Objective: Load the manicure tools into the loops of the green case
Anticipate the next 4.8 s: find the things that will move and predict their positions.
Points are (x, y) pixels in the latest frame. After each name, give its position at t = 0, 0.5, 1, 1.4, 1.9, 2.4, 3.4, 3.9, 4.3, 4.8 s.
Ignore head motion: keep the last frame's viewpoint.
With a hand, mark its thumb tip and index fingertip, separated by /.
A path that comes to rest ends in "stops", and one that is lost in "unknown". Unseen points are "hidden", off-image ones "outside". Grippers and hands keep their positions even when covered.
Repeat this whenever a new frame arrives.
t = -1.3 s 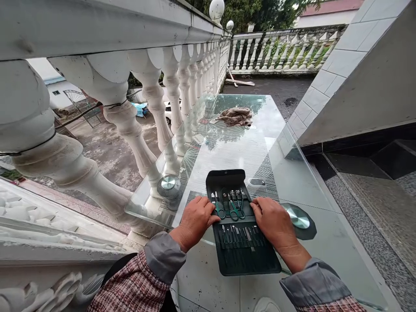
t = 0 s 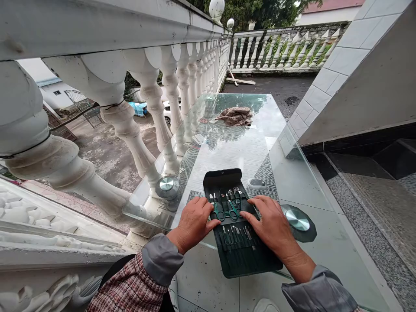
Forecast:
left hand: (217, 223)/(211, 214) (218, 221)/(213, 207) (217, 221)/(214, 206) (216, 221)/(213, 205) (215, 221)/(213, 207) (218, 220)/(216, 213) (228, 225)/(229, 217) (230, 224)/(230, 221) stops
right hand: (244, 209)/(248, 202) (220, 226)/(216, 218) (220, 227)/(216, 218) (220, 226)/(217, 219) (255, 206)/(252, 199) (259, 206)/(256, 204) (239, 214)/(241, 217) (239, 214)/(242, 218) (244, 212)/(241, 216) (245, 208)/(238, 204)

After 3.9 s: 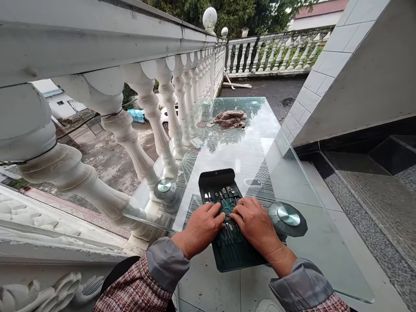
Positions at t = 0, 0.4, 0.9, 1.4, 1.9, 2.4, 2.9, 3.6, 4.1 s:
left hand: (223, 221)/(223, 218) (223, 221)/(224, 217) (224, 220)/(224, 218) (226, 224)/(226, 216) (226, 224)/(224, 218) (226, 224)/(225, 218) (226, 223)/(225, 219) (223, 219)/(224, 213) (202, 213)/(201, 216)
right hand: (232, 211)/(235, 215) (235, 209)/(233, 213) (237, 205)/(231, 202) (234, 204)/(229, 198) (227, 192)/(223, 186) (229, 189)/(224, 188) (251, 204)/(250, 200) (251, 198)/(248, 194) (264, 222)/(260, 226)

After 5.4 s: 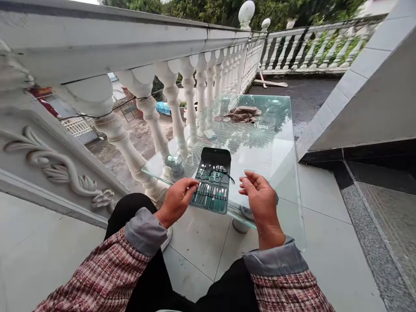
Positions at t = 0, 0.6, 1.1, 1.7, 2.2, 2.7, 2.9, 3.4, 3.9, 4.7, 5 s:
left hand: (195, 187)/(198, 185) (180, 192)/(184, 192) (184, 204)/(187, 204) (187, 202)/(189, 203) (202, 212)/(200, 214) (196, 214)/(196, 215) (196, 220)/(201, 219) (203, 220)/(217, 218) stops
right hand: (243, 178)/(243, 174) (217, 180)/(222, 176) (210, 194)/(216, 190) (222, 196)/(223, 194) (223, 204)/(222, 204) (219, 203)/(216, 202) (219, 198)/(217, 196) (219, 184)/(219, 186) (209, 182)/(211, 187) stops

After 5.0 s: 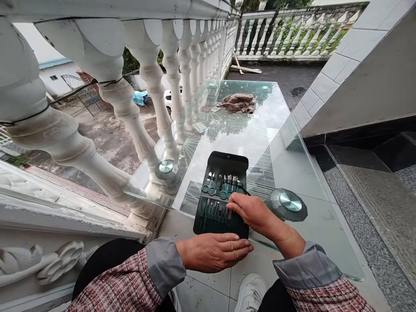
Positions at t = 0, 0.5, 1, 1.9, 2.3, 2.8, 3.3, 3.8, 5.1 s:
bunch of green manicure tools with nail file: (235, 218) (234, 218) (234, 219) (234, 217) (233, 217) (235, 213) (250, 202) (281, 220) (282, 220)
left hand: (232, 260)/(248, 257) (233, 262)/(248, 256) (232, 261)/(247, 258) (232, 258)/(243, 252) (232, 255)/(229, 250) (230, 256)/(226, 253) (233, 255)/(228, 250) (235, 253)/(228, 254) (232, 257)/(231, 253)
right hand: (227, 203)/(233, 210) (229, 197)/(235, 208) (222, 199)/(234, 209) (221, 195)/(233, 206) (222, 194)/(233, 206) (223, 189)/(234, 201) (246, 174)/(260, 191) (266, 193)/(281, 205) (213, 191)/(222, 202)

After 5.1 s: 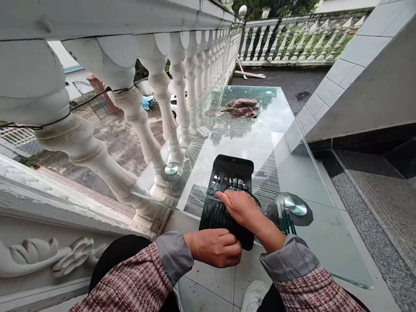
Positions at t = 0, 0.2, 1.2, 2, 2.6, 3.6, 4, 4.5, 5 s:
bunch of slim green manicure tools: (222, 218) (222, 218) (222, 218) (222, 218) (222, 218) (222, 218) (222, 217) (222, 215) (228, 203)
right hand: (218, 192)/(226, 204) (214, 194)/(223, 201) (215, 193)/(214, 195) (214, 193)/(216, 193) (215, 191)/(218, 191) (221, 187)/(224, 193) (217, 205)/(223, 205) (218, 206)/(221, 208) (228, 190)/(231, 192)

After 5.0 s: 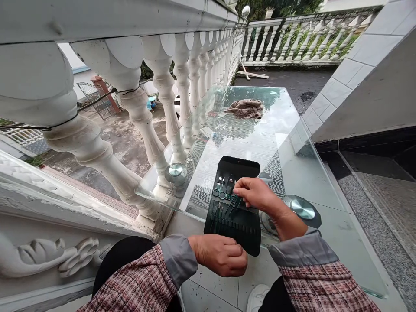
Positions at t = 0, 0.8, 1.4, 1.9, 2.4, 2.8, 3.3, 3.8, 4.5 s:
bunch of slim green manicure tools: (234, 205) (292, 223) (287, 224) stops
small bunch of thin green manicure picks: (217, 217) (217, 217) (217, 217) (217, 219) (221, 211) (229, 200) (281, 220) (282, 222) (279, 225)
left hand: (242, 267)/(239, 263) (243, 263)/(242, 259) (238, 267)/(240, 262) (239, 268)/(243, 261) (242, 268)/(251, 264) stops
right hand: (234, 192)/(237, 193) (285, 206)/(286, 208) (227, 202)/(222, 203) (213, 204)/(214, 207) (217, 197)/(219, 201) (228, 185)/(234, 186) (279, 206)/(287, 209) (277, 206)/(278, 203) (277, 208)/(273, 212)

